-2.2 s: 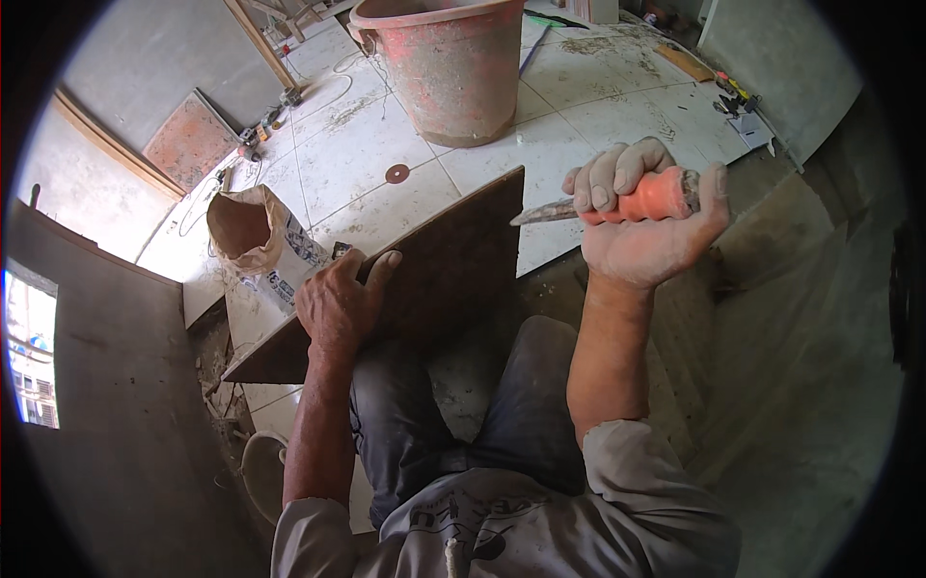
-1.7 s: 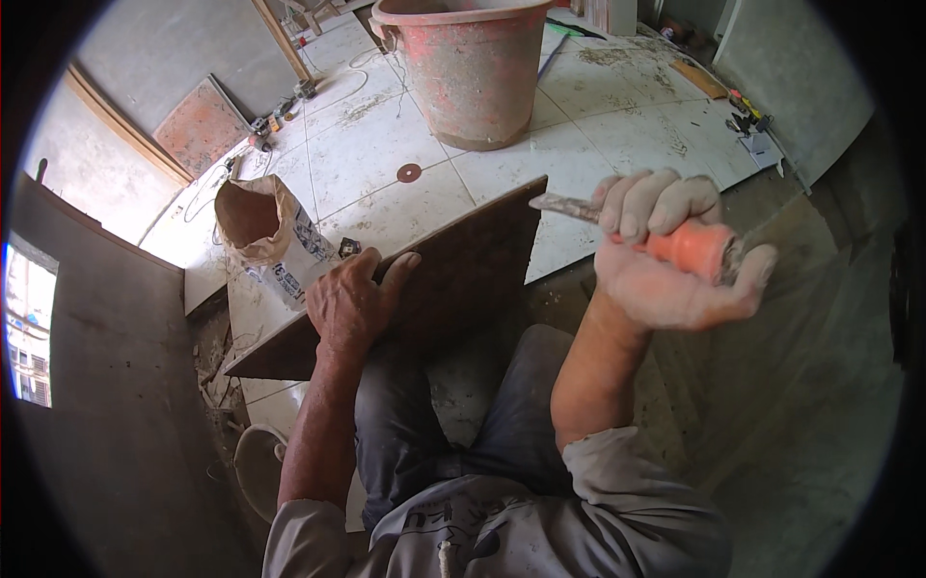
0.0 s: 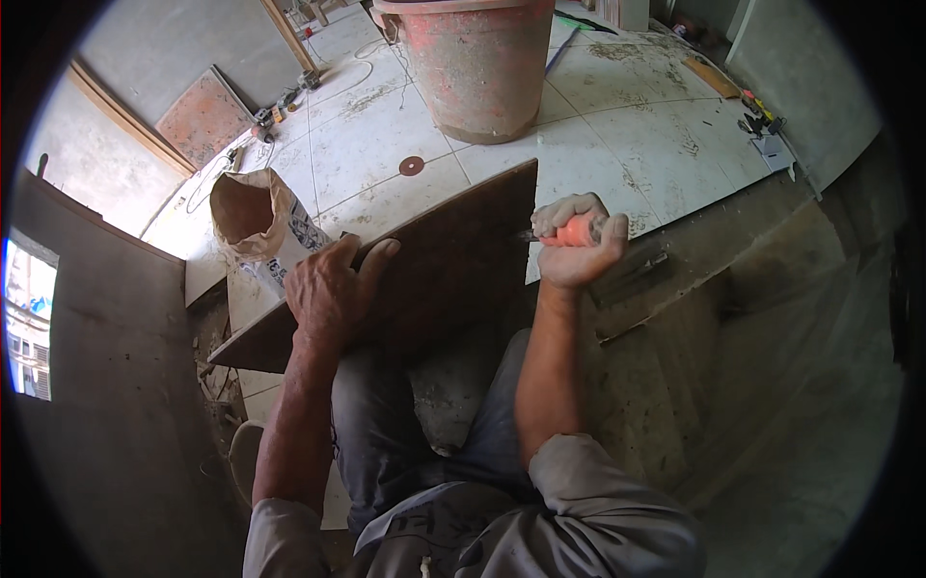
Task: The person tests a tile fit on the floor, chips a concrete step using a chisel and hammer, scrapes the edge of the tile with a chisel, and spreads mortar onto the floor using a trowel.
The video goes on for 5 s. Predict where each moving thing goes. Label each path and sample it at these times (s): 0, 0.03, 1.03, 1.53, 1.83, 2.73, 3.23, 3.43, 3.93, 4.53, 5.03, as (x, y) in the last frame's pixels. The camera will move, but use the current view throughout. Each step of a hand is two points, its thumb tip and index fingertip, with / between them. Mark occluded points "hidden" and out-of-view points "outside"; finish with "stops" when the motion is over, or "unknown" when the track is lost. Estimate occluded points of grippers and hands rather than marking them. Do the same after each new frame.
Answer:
chisel with orange handle: (564, 233) (570, 235) (611, 237) (640, 256) (580, 226) (601, 225) (635, 245) (546, 247) (577, 243) (638, 261) (624, 261)
left hand: (393, 254)/(354, 271) (393, 254)/(354, 271) (388, 245)/(351, 263) (389, 248)/(352, 267) (389, 243)/(351, 262) (386, 242)/(349, 261) (382, 237)/(347, 257) stops
right hand: (663, 226)/(602, 220) (660, 220)/(600, 217) (691, 248)/(623, 232) (710, 280)/(631, 246) (671, 226)/(595, 219) (673, 227)/(602, 220) (688, 255)/(622, 237) (606, 218)/(562, 230) (657, 244)/(598, 238) (685, 278)/(624, 253) (662, 263)/(610, 249)

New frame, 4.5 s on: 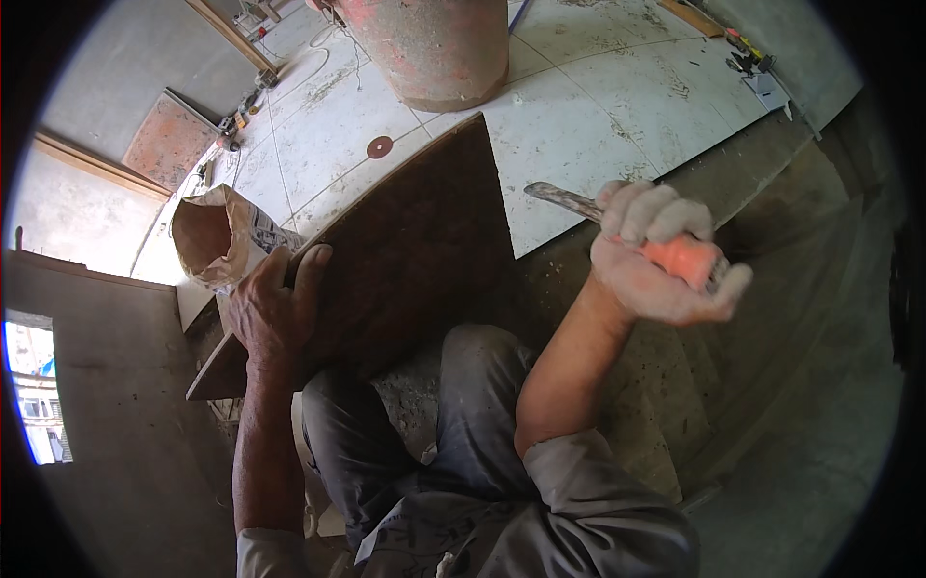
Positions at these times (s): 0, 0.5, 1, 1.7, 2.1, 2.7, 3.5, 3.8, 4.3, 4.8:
large white ceramic tile with brown back: (382, 266) (382, 262) (383, 263) (381, 258) (375, 263) (370, 268) (394, 263) (403, 258) (325, 302) (324, 341)
chisel with orange handle: (641, 237) (620, 229) (564, 217) (568, 209) (487, 211) (408, 240) (602, 352) hidden hidden hidden
left hand: (323, 251)/(290, 279) (319, 248)/(289, 277) (322, 250)/(289, 281) (321, 248)/(289, 279) (323, 246)/(291, 275) (331, 249)/(297, 272) (310, 240)/(286, 245) (303, 238)/(284, 247) (344, 284)/(308, 300) (375, 314)/(341, 307)
right hand: (702, 254)/(622, 229) (671, 235)/(604, 222) (664, 228)/(594, 218) (656, 216)/(591, 210) (604, 178)/(525, 199) (710, 228)/(593, 207) (634, 334)/(613, 352) (631, 439)/(625, 457) (686, 245)/(717, 215) (411, 295)/(388, 250)

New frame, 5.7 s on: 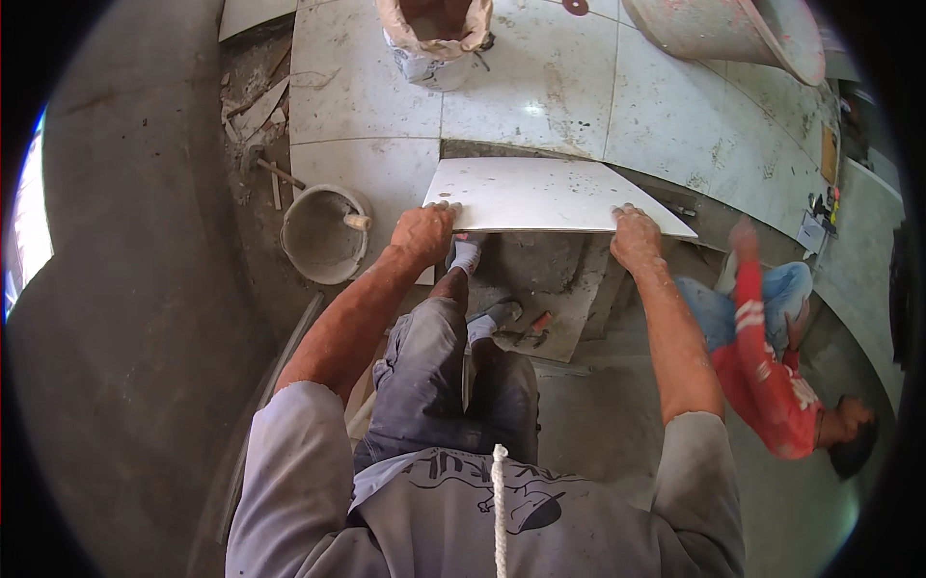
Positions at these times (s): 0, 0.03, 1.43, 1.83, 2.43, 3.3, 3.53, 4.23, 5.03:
large white ceramic tile with brown back: (538, 198) (540, 199) (546, 388) (511, 349) (518, 305) (484, 282) (460, 283) (438, 258) (438, 258)
trowel with wooden handle: (349, 220) (349, 220) (349, 220) (349, 220) (349, 220) (349, 220) (349, 220) (354, 220) (338, 254)
left hand: (444, 227)/(450, 216) (444, 229)/(449, 218) (493, 451)/(483, 448) (468, 415)/(455, 416) (543, 282)/(520, 269) (472, 221)/(456, 223) (401, 279)/(398, 281) (374, 208)/(375, 229) (365, 274)/(362, 282)
right hand: (621, 230)/(617, 214) (622, 230)/(618, 215) (586, 334)/(584, 332) (545, 284)/(542, 266) (451, 364)/(466, 357) (464, 345)/(467, 343) (446, 341)/(460, 340) (477, 362)/(495, 361) (363, 292)/(383, 285)

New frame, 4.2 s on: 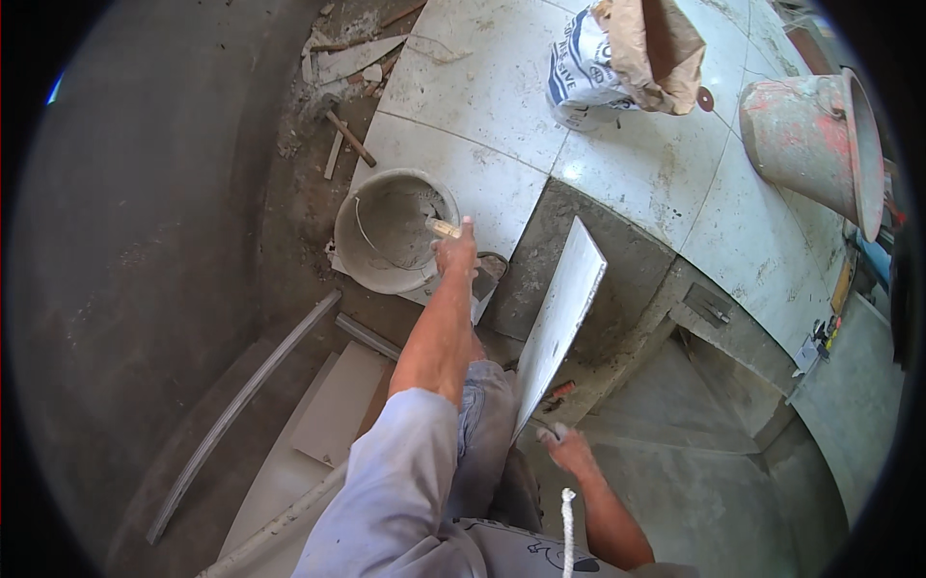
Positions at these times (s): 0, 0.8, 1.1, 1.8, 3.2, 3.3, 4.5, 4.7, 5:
large white ceramic tile with brown back: (560, 321) (560, 321) (560, 321) (549, 327) (574, 360) (572, 361) (572, 357) (576, 358) (580, 360)
trowel with wooden handle: (435, 227) (416, 263) (440, 263) (439, 260) (562, 442) (552, 451) (565, 429) (554, 478) (578, 405)
left hand: (468, 223)/(453, 247) (447, 300)/(430, 307) (478, 349)/(447, 334) (539, 402)/(536, 384) (580, 377)/(553, 346) (579, 378)/(552, 347) (576, 370)/(548, 350) (579, 375)/(547, 355) (572, 375)/(550, 364)
right hand: (540, 432)/(551, 432) (462, 330)/(483, 326) (436, 303)/(458, 288) (461, 332)/(475, 305) (546, 479)/(565, 460) (543, 481)/(555, 462) (541, 493)/(543, 468) (548, 519)/(554, 492) (558, 472)/(562, 441)

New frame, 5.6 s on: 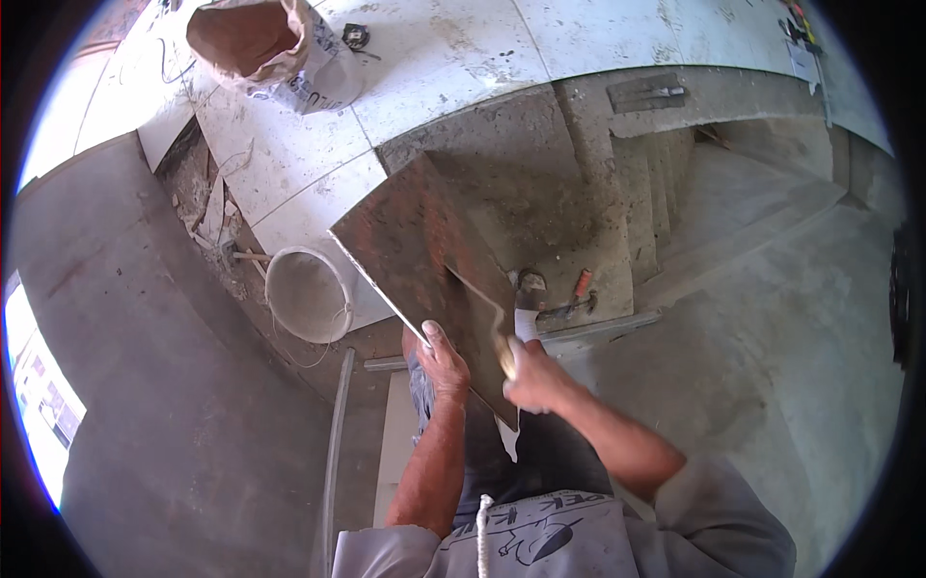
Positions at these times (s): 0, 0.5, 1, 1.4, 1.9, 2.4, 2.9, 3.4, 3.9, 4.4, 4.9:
large white ceramic tile with brown back: (427, 275) (418, 268) (419, 269) (415, 277) (412, 271) (410, 273) (415, 283) (405, 290) (412, 292) (399, 281) (390, 262)
trowel with wooden handle: (496, 315) (486, 289) (481, 271) (447, 237) (450, 241) (455, 228) (448, 273) (442, 294) (447, 257) (426, 203) (452, 236)
left hand: (429, 324)/(444, 337) (425, 336)/(437, 350) (424, 332)/(438, 348) (423, 331)/(438, 327) (426, 328)/(434, 326) (418, 332)/(433, 332) (423, 332)/(426, 313) (413, 331)/(421, 317) (406, 327)/(416, 312) (367, 303)/(389, 317) (361, 312)/(383, 333)
right hand: (511, 358)/(510, 319) (500, 335)/(503, 299) (501, 325)/(502, 288) (468, 309)/(478, 286) (471, 320)/(478, 282) (472, 289)/(482, 270) (478, 372)/(484, 321) (473, 377)/(477, 322) (471, 333)/(484, 290) (438, 245)/(448, 237) (462, 281)/(473, 263)

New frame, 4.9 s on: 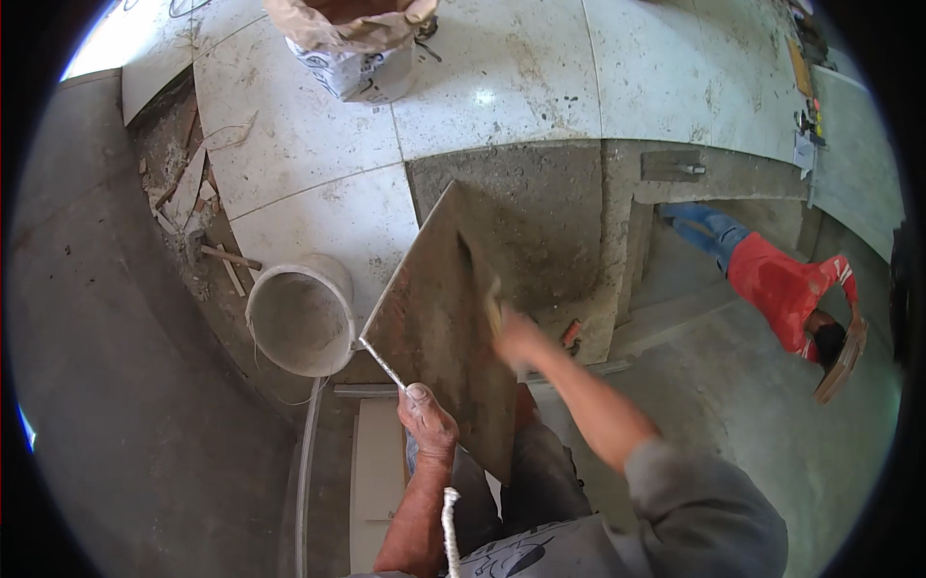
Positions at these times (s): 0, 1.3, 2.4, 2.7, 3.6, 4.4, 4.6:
large white ceramic tile with brown back: (446, 325) (444, 321) (460, 328) (463, 327) (474, 329) stops
trowel with wooden handle: (489, 289) (482, 244) (512, 314) (511, 316) (521, 335) (517, 381) (519, 360)
left hand: (413, 385)/(426, 403) (393, 398)/(396, 389) (396, 388)/(400, 385) (394, 392)/(382, 370) (405, 389)/(367, 368) (410, 385)/(364, 364) (417, 382)/(365, 359)
right hand: (498, 342)/(505, 320) (482, 303)/(488, 283) (513, 367)/(515, 358) (506, 372)/(509, 362) (516, 388)/(518, 370) (515, 418)/(519, 403) (518, 402)/(520, 392)

